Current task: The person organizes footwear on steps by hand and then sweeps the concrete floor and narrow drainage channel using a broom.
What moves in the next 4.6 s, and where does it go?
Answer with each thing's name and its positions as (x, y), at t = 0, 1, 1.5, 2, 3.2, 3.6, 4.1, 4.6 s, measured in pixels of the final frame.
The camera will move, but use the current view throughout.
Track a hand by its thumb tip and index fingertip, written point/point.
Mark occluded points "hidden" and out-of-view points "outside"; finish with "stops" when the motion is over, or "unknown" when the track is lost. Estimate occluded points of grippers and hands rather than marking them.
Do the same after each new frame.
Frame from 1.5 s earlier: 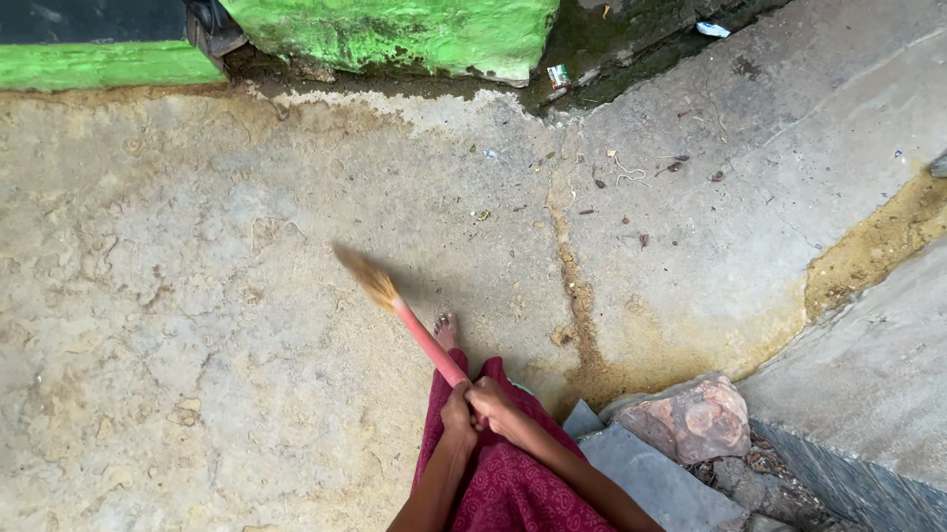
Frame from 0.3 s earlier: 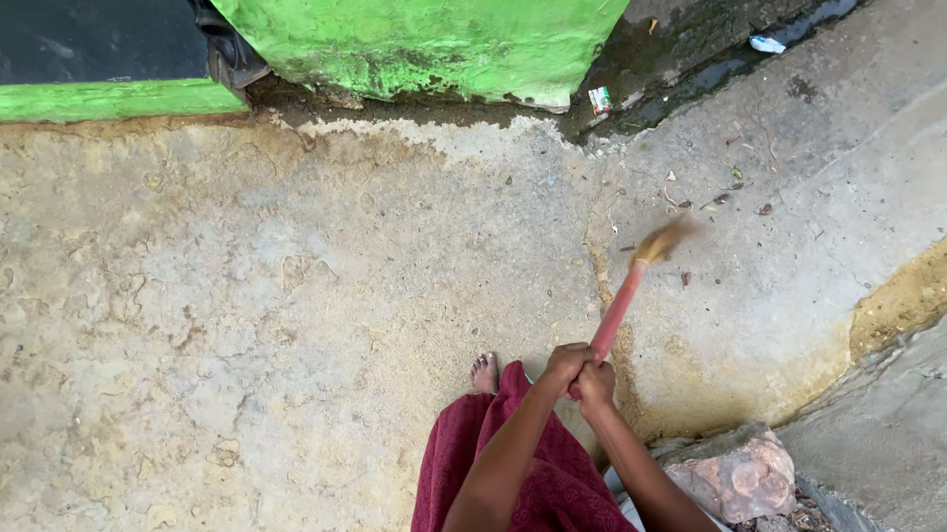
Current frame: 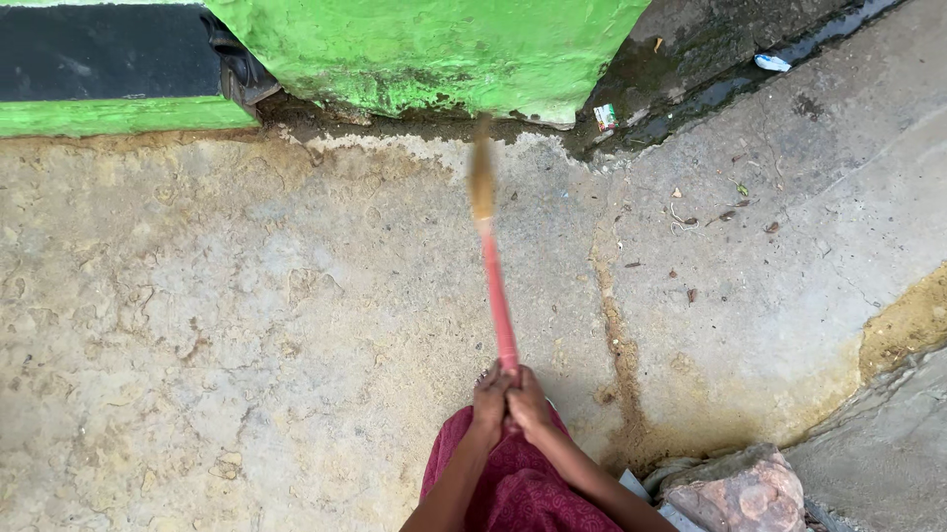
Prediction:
grass broom with pink handle: (490, 254) (467, 244) (718, 217) (672, 245) (593, 152) (498, 208) (643, 149) (808, 184)
left hand: (510, 374)/(501, 360) (514, 313)/(520, 319) (658, 299)/(639, 286) (682, 318)/(665, 331) (553, 250)/(555, 250) (553, 251)/(548, 268) (666, 275)/(654, 284) (725, 284)/(717, 281)
right hand: (509, 382)/(508, 372) (515, 322)/(511, 322) (654, 300)/(651, 298) (659, 315)/(653, 325) (537, 260)/(547, 256) (542, 261)/(538, 268) (656, 272)/(656, 263) (708, 281)/(709, 275)

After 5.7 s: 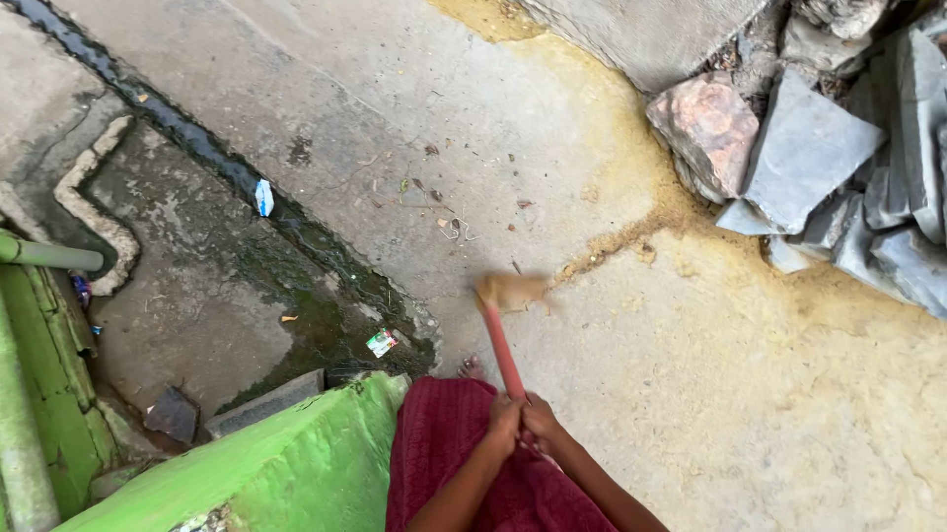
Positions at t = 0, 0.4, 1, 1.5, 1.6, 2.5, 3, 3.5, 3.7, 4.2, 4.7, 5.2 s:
grass broom with pink handle: (494, 325) (609, 248) (466, 260) (597, 337) (569, 315) (586, 228) (605, 243) (679, 214) (611, 200) (654, 104) (551, 20) (535, 33)
left hand: (530, 393)/(527, 389) (602, 401)/(591, 378) (515, 364)/(500, 342) (590, 393)/(591, 401) (572, 381)/(575, 388) (650, 367)/(645, 368) (653, 315)/(651, 320) (692, 289)/(684, 299) (659, 253)/(655, 263) (670, 169)/(669, 181) (644, 109)/(625, 119) (592, 65)/(596, 72)
right hand: (520, 398)/(515, 391) (587, 401)/(587, 383) (509, 380)/(507, 364) (579, 399)/(570, 404) (564, 388)/(555, 391) (642, 373)/(634, 354) (643, 323)/(630, 320) (680, 293)/(668, 298) (650, 263)/(638, 267) (661, 175)/(655, 183) (636, 116)/(625, 112) (593, 74)/(587, 86)

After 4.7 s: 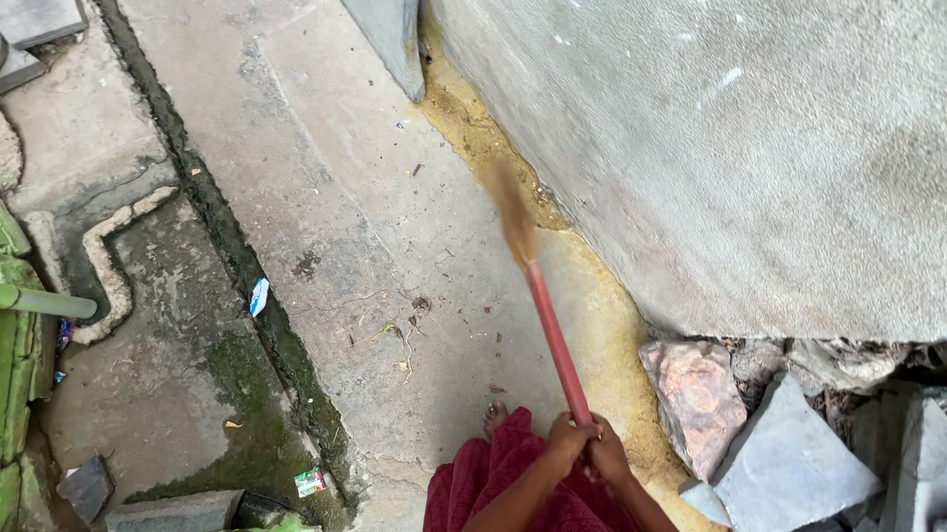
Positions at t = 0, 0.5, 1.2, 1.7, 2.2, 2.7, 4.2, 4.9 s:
grass broom with pink handle: (540, 293) (522, 297) (517, 268) (500, 436) (549, 307) (508, 382) (370, 316) (364, 302)
left hand: (598, 426)/(582, 416) (563, 356)/(567, 361) (588, 295)/(592, 303) (631, 379)/(603, 399) (622, 275)/(631, 283) (609, 304)/(607, 316) (506, 320)/(482, 331) (464, 329)/(450, 333)
right hand: (586, 434)/(581, 416) (562, 365)/(555, 369) (590, 305)/(587, 310) (641, 393)/(625, 394) (630, 292)/(640, 298) (612, 320)/(607, 321) (497, 340)/(485, 332) (472, 337)/(467, 335)

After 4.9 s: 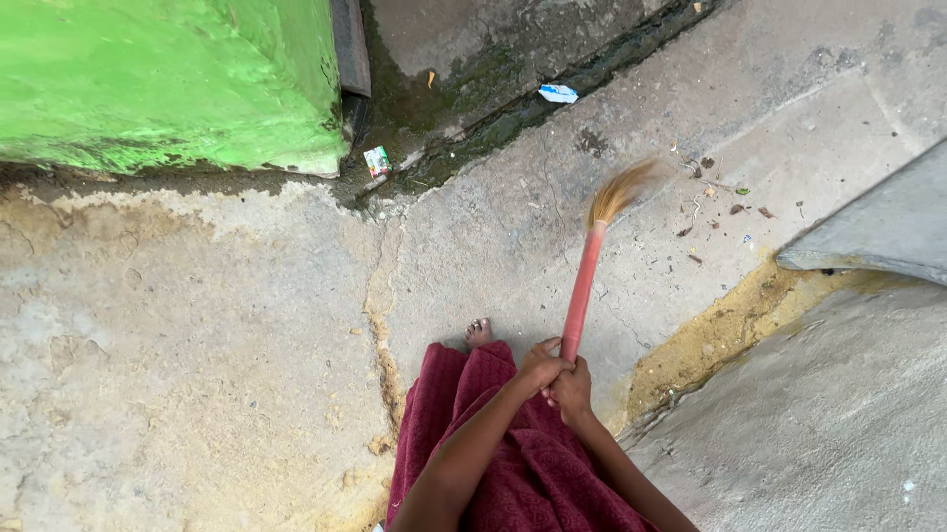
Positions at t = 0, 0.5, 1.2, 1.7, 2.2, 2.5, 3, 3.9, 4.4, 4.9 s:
grass broom with pink handle: (590, 254) (478, 312) (454, 289) (694, 166) (701, 189) (841, 157) (705, 219) (720, 137) (618, 248) (794, 174)
left hand: (566, 366)/(556, 342) (534, 361)/(531, 376) (527, 330)/(527, 342) (651, 273)/(635, 254) (688, 270)/(678, 269) (718, 253)/(709, 248) (606, 235)/(599, 235) (609, 149)/(615, 149) (575, 200)/(565, 203) (661, 173)/(659, 167)
right hand: (555, 370)/(555, 363) (522, 363)/(517, 381) (527, 337)/(521, 345) (638, 278)/(634, 274) (680, 265)/(667, 263) (691, 240)/(696, 235) (593, 213)/(577, 204) (616, 135)/(621, 147) (585, 189)/(580, 185) (670, 159)/(665, 167)

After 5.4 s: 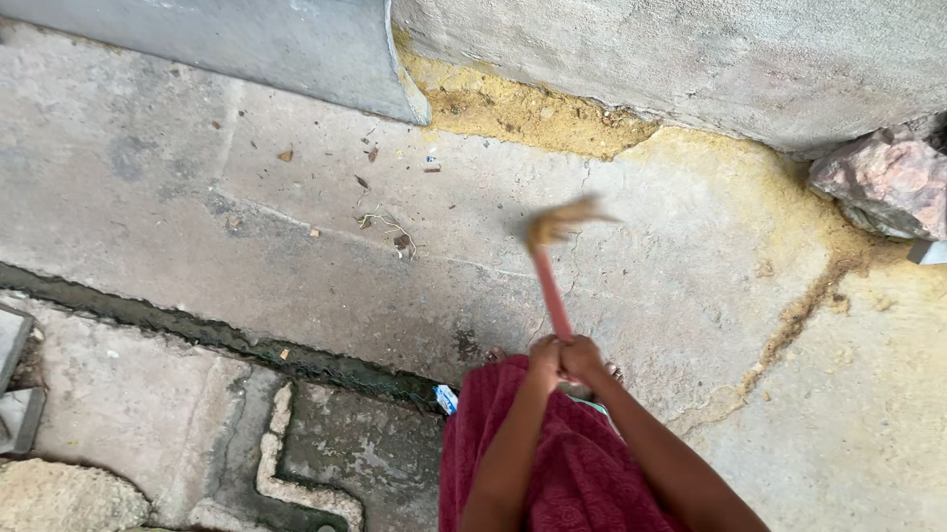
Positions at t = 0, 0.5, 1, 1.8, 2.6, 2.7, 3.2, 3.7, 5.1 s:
grass broom with pink handle: (543, 269) (559, 224) (359, 151) (428, 182) (546, 256) (510, 214) (327, 153) (376, 148) (372, 311)
left hand: (570, 341)/(570, 336) (592, 328)/(575, 309) (463, 202)/(446, 204) (475, 194)/(480, 194) (554, 189)/(557, 180) (534, 147)/(540, 146) (462, 79)/(457, 102) (433, 84)/(442, 88) (360, 226)/(374, 220)
right hand: (561, 347)/(560, 349) (578, 333)/(576, 327) (458, 208)/(453, 211) (470, 201)/(487, 212) (575, 192)/(573, 183) (556, 157)/(561, 150) (471, 81)/(456, 80) (441, 94)/(452, 97) (372, 229)/(377, 221)

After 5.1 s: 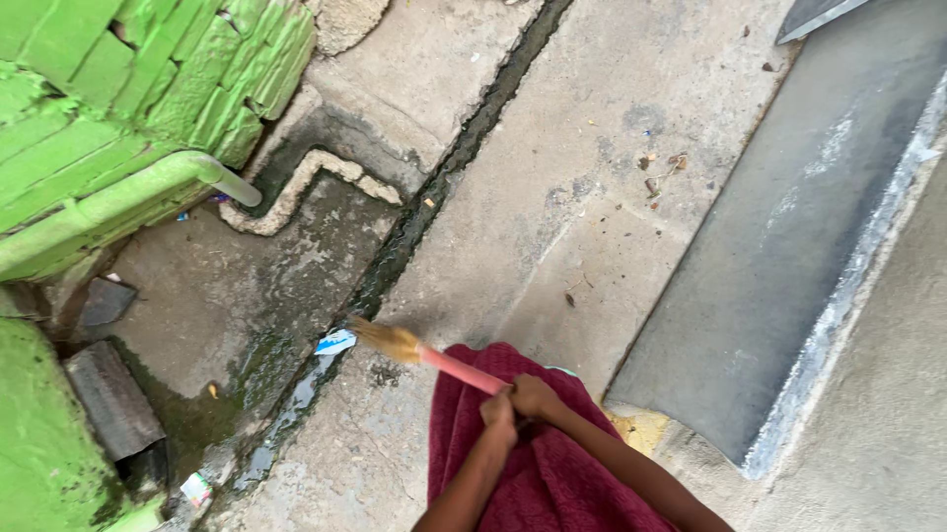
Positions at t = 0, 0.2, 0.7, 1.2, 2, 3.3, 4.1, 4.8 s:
grass broom with pink handle: (435, 359) (482, 295) (524, 184) (610, 93) (720, 47) (622, 246) (627, 217) (700, 144)
left hand: (515, 377)/(517, 385) (544, 334)/(541, 342) (589, 246)/(581, 254) (626, 191)/(622, 189) (646, 169)/(641, 178) (518, 230)/(520, 233) (539, 205)/(535, 212) (587, 158)/(593, 159)
right hand: (509, 389)/(516, 388) (530, 349)/(532, 359) (577, 252)/(575, 257) (617, 190)/(618, 190) (637, 170)/(639, 168) (522, 212)/(520, 223) (533, 195)/(533, 207) (583, 147)/(587, 161)

